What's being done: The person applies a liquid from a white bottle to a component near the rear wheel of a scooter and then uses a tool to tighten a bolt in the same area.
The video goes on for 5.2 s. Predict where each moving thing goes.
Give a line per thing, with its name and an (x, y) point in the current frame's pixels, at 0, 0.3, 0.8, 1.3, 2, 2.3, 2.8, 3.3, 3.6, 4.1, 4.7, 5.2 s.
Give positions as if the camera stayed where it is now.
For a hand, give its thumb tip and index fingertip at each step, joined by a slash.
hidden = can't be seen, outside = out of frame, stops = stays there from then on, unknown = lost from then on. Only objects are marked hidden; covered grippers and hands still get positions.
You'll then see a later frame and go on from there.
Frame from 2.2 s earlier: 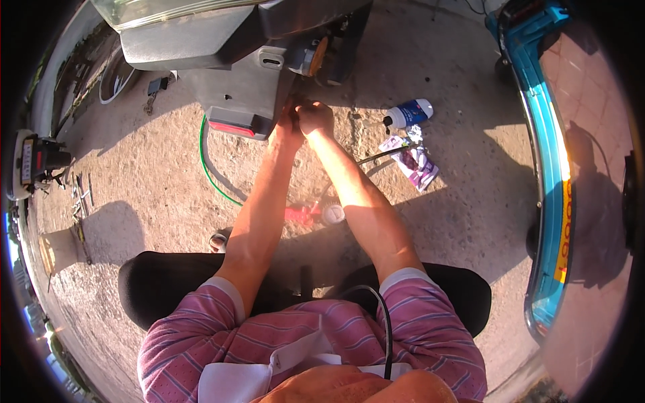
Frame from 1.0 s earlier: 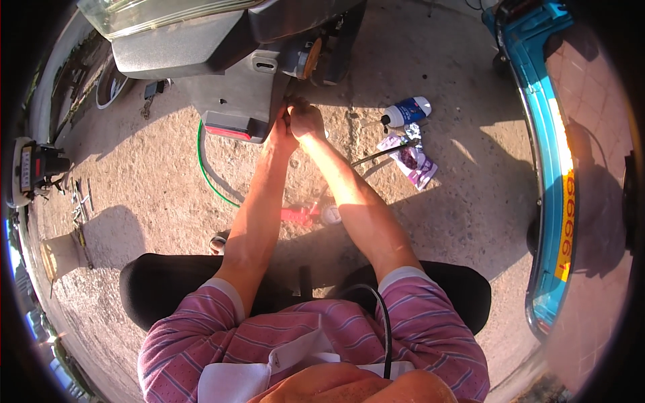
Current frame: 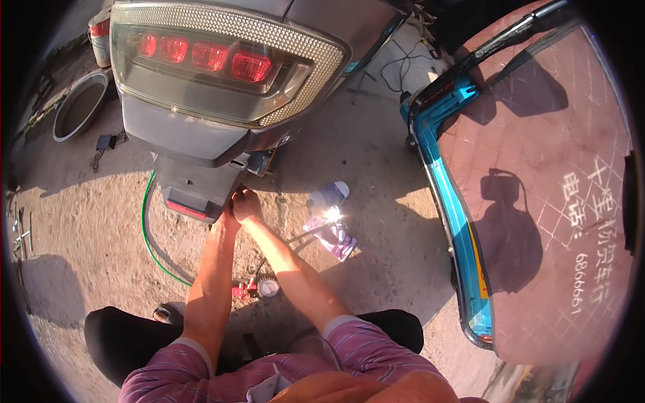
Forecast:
left hand: (223, 190)/(233, 181) (227, 196)/(229, 188) (211, 211)/(221, 209) (213, 220)/(217, 218) (217, 222)/(220, 220) (214, 222)/(217, 220) (214, 219)/(218, 219) (213, 219)/(217, 220) (210, 220)/(214, 220) (214, 219)/(219, 218) (212, 220)/(217, 220) (208, 221)/(215, 219)

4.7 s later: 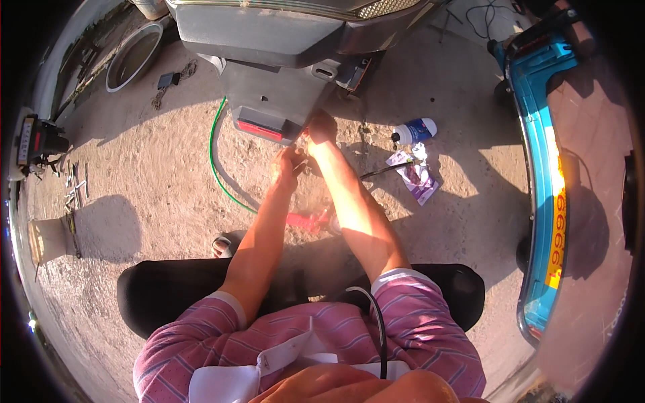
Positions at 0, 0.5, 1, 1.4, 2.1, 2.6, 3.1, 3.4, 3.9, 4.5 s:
right hand: (312, 113)/(307, 112) (311, 109)/(307, 105) (311, 104)/(307, 105) (311, 108)/(306, 108) (309, 113)/(311, 110) (308, 112)/(311, 108) (311, 110)/(314, 108) (315, 109)/(326, 111) (308, 115)/(315, 117) (311, 118)/(316, 120)

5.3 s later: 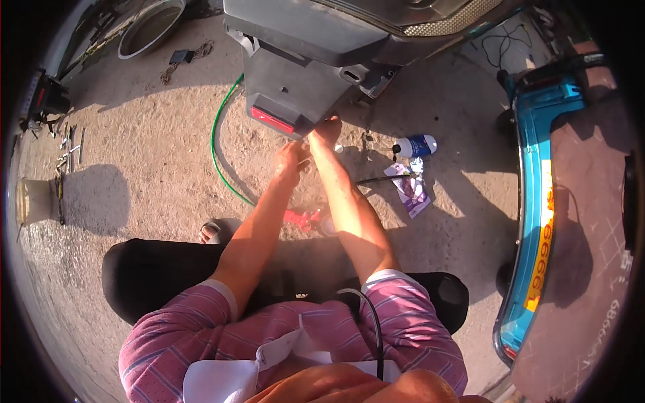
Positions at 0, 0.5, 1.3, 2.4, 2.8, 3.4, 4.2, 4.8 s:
left hand: (290, 144)/(294, 144) (287, 144)/(291, 144) (298, 147)/(302, 151) (346, 178)/(348, 185) (341, 165)/(343, 179) (324, 158)/(330, 169) (295, 144)/(300, 151) (288, 144)/(295, 149)
right hand: (309, 113)/(312, 114) (308, 113)/(307, 113) (306, 161)/(308, 156) (383, 165)/(382, 173) (399, 135)/(390, 132) (359, 120)/(356, 121) (310, 118)/(309, 122) (308, 116)/(307, 116)

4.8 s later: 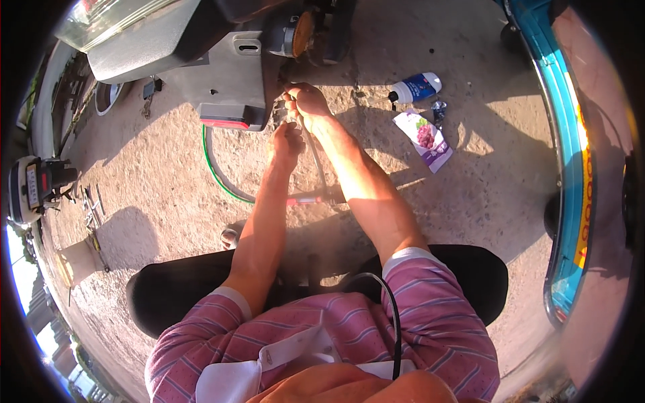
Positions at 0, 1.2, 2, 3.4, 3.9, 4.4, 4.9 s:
left hand: (285, 123)/(294, 126) (281, 125)/(288, 129) (295, 138)/(289, 139) (333, 208)/(322, 204) (328, 204)/(316, 199) (331, 204)/(317, 200) (335, 206)/(325, 200)
right hand: (287, 89)/(287, 89) (291, 83)/(292, 90) (292, 77)/(290, 90) (293, 76)/(288, 84) (289, 76)/(292, 84) stops

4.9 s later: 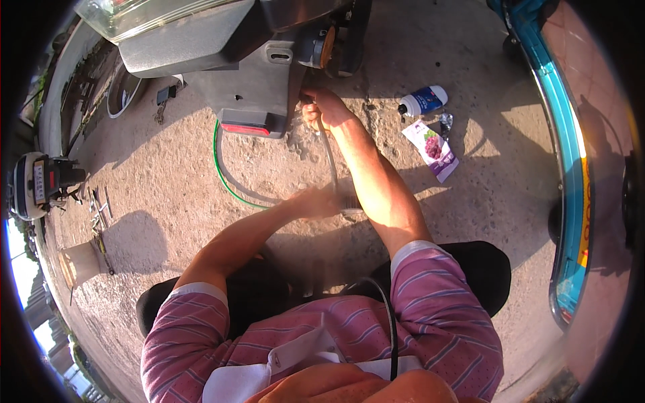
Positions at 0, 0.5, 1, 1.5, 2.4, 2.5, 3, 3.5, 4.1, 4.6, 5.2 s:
left hand: (347, 213)/(336, 208) (347, 212)/(334, 209) (334, 209)/(334, 201) (345, 213)/(345, 196) (342, 214)/(340, 206) (340, 214)/(337, 207) (338, 210)/(337, 204) (342, 209)/(343, 201) (346, 211)/(347, 202) stops
right hand: (301, 88)/(305, 96) (302, 87)/(308, 97) (311, 87)/(314, 95) (316, 86)/(317, 92) (309, 98)/(313, 103) (305, 100)/(310, 107) (310, 102)/(304, 105) (306, 99)/(312, 107) stops

